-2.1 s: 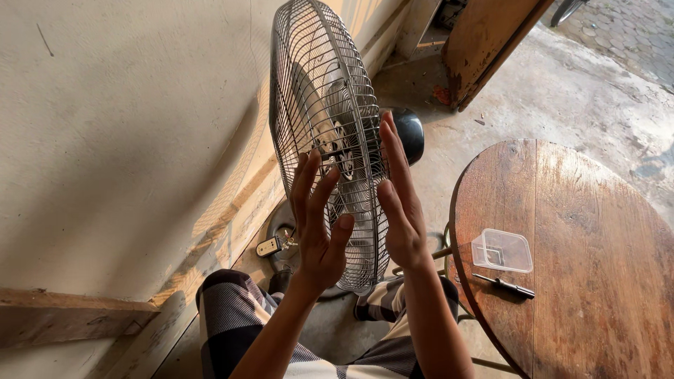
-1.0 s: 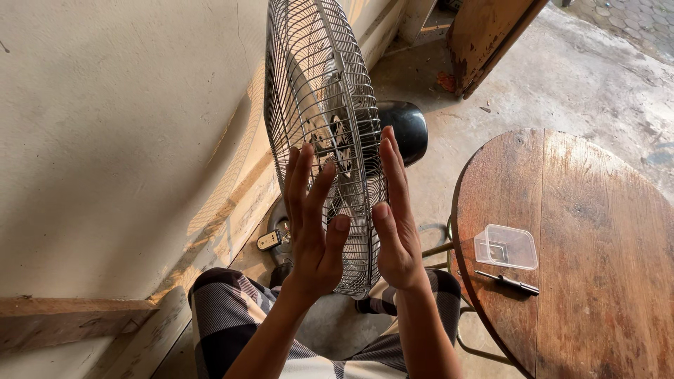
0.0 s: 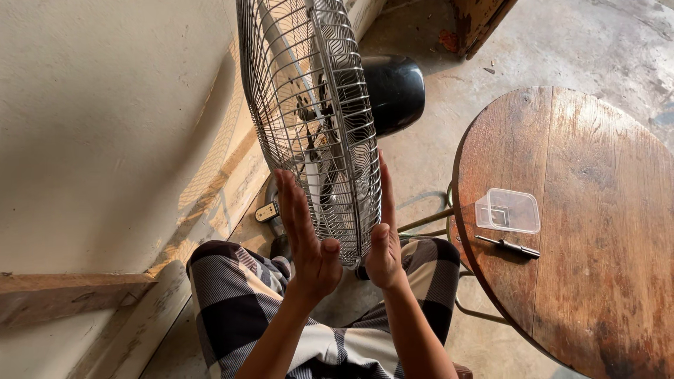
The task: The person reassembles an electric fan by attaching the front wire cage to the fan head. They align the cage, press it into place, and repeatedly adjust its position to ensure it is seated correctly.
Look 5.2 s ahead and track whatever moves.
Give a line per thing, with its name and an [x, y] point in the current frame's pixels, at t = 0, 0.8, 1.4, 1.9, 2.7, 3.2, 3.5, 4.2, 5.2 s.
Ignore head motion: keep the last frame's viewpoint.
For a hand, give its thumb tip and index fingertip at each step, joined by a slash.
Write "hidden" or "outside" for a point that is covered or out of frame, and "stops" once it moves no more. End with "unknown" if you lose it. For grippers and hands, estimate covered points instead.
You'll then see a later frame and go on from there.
electric fan with wire cage: [324, 114] [326, 116] [315, 118] [318, 117] [320, 118] [316, 119] [311, 116] stops
left hand: [330, 241]/[297, 189] [330, 231]/[299, 182] [295, 242]/[277, 198] [285, 231]/[282, 206] [293, 233]/[291, 206] [297, 239]/[308, 219] [303, 256]/[286, 216] [287, 258]/[258, 183] [313, 160]/[289, 105]
right hand: [384, 225]/[384, 171] [381, 236]/[387, 183] [378, 229]/[352, 212] [356, 241]/[344, 230] [343, 255]/[332, 238] [343, 255]/[333, 238] [355, 246]/[343, 233] [389, 232]/[385, 168] [358, 197]/[371, 137]

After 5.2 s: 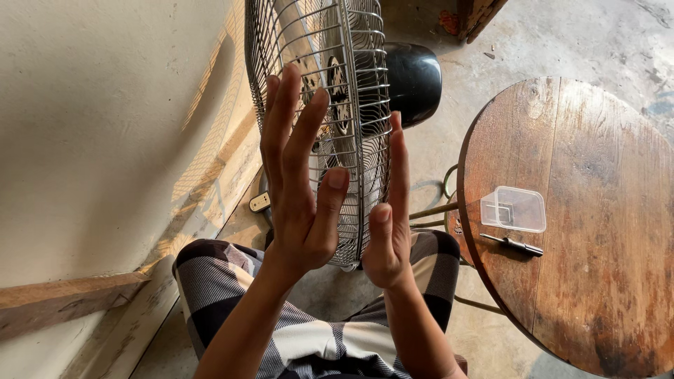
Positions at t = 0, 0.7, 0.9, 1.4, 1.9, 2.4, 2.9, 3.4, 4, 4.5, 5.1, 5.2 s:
electric fan with wire cage: [332, 111] [350, 106] [350, 109] [359, 113] [354, 111] [376, 113] [378, 114] [397, 115] [412, 126] [428, 128] [449, 130] [448, 128]
left hand: [338, 166]/[315, 106] [368, 199]/[357, 126] [369, 198]/[366, 126] [380, 154]/[334, 62] [386, 122]/outside [440, 146]/[386, 14] [433, 141]/[413, 22] [332, 112]/[283, 12] [344, 162]/[286, 71] [356, 182]/[312, 106] [335, 210]/[363, 145] [333, 215]/[367, 148]
right hand: [385, 207]/[398, 141] [362, 251]/[429, 197] [380, 246]/[439, 197] [419, 239]/[459, 196] [467, 231]/[485, 193] [527, 212]/[546, 178] [527, 139]/[545, 107] [571, 135]/[581, 98] [583, 138]/[613, 83] [565, 144]/[615, 104] [510, 159]/[533, 129] [505, 161]/[519, 135]

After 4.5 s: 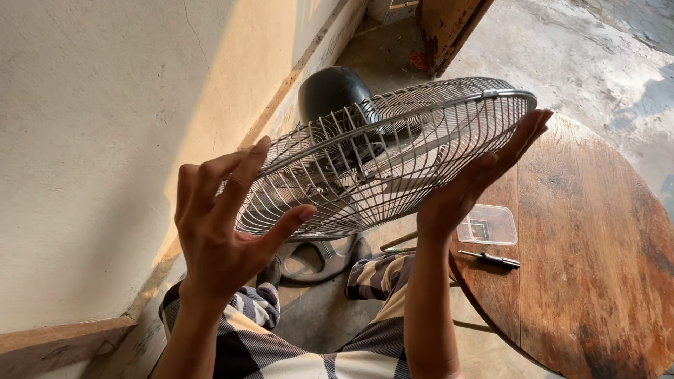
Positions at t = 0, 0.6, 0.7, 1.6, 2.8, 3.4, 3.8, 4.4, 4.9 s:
electric fan with wire cage: [374, 158] [393, 157] [394, 156] [411, 143] [408, 142] [408, 151] [404, 156] [404, 146] [404, 148]
left hand: [311, 213]/[263, 150] [283, 240]/[311, 180] [281, 246]/[315, 182] [351, 278]/[358, 203] [376, 260]/[376, 205] [346, 265]/[350, 218] [329, 272]/[324, 222] [311, 253]/[311, 230] [307, 248]/[307, 224]
right hand: [491, 161]/[528, 123] [453, 178]/[474, 148] [450, 180]/[466, 154] [439, 222]/[451, 182] [433, 235]/[443, 190] [408, 255]/[419, 217] [377, 268]/[403, 231] [362, 261]/[388, 233] [354, 258]/[362, 239]

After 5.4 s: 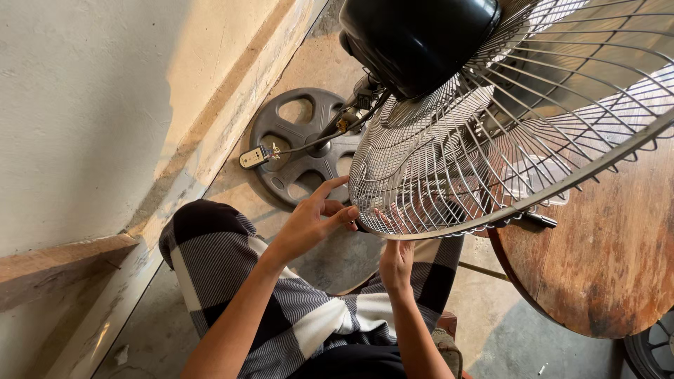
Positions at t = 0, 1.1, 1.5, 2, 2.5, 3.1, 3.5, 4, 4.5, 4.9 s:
electric fan with wire cage: [490, 111] [492, 108] [490, 103] [490, 100] [522, 101] [507, 101] [502, 101] [505, 104] [493, 103] [488, 105]
left hand: [356, 214]/[349, 178] [355, 212]/[353, 173] [354, 211]/[352, 173] [384, 244]/[355, 172] [429, 261]/[400, 167] [414, 263]/[385, 174] [408, 267]/[373, 168] [406, 265]/[369, 168] [372, 244]/[337, 155] [336, 233]/[295, 144]
right hand: [395, 228]/[387, 214] [395, 225]/[386, 213] [393, 221]/[385, 206] [412, 219]/[448, 197] [563, 220]/[658, 164] [485, 220]/[513, 178] [432, 218]/[476, 180] [403, 233]/[453, 201] [369, 221]/[418, 204] [380, 244]/[420, 215]

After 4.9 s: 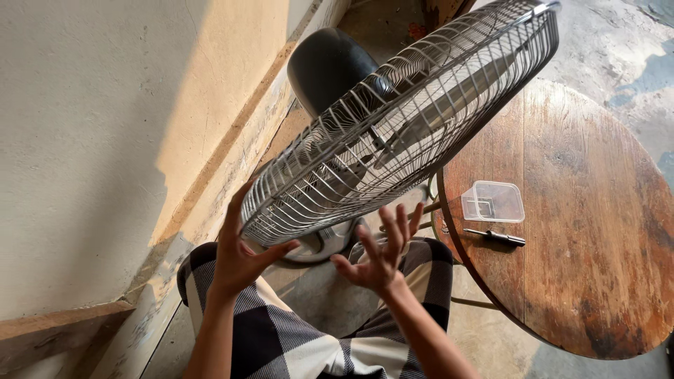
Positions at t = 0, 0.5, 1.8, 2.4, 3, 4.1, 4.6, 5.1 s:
electric fan with wire cage: [390, 132] [396, 129] [379, 106] [364, 105] [372, 114] [362, 118] [362, 120] [357, 116]
left hand: [297, 250]/[254, 182] [245, 209]/[192, 157] [208, 55]/[230, 57] [180, 47]/[211, 49] [265, 29]/outside [285, 84]/[275, 25] [270, 104]/[247, 24] [257, 117]/[230, 52]
right hand: [334, 255]/[355, 224] [328, 211]/[313, 164] [371, 135]/[357, 79] [381, 176]/[380, 145] [527, 79]/[529, 18] [511, 114]/[503, 63] [500, 142]/[532, 82] [470, 153]/[522, 110]

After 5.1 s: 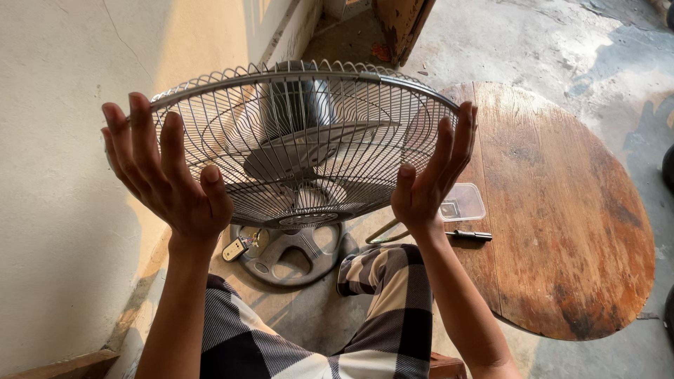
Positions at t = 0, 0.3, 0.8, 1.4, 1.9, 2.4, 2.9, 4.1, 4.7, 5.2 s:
electric fan with wire cage: [295, 149] [290, 143] [288, 146] [282, 148] [279, 148] [281, 147] [287, 139] [280, 148] [281, 151] [274, 149]
left hand: [207, 164]/[171, 115] [205, 173]/[164, 131] [209, 187]/[166, 156] [229, 217]/[202, 198] [242, 237]/[222, 225] [249, 243]/[227, 230] [277, 248]/[248, 225] [243, 117]/[221, 61] [203, 123]/[195, 58] [195, 140]/[171, 63]
right hand: [411, 163]/[446, 119] [402, 175]/[444, 137] [381, 188]/[415, 158] [346, 215]/[379, 188] [339, 237]/[356, 207] [329, 246]/[346, 219] [327, 247]/[332, 219] [456, 141]/[422, 112] [440, 179]/[416, 139] [457, 199]/[410, 162]

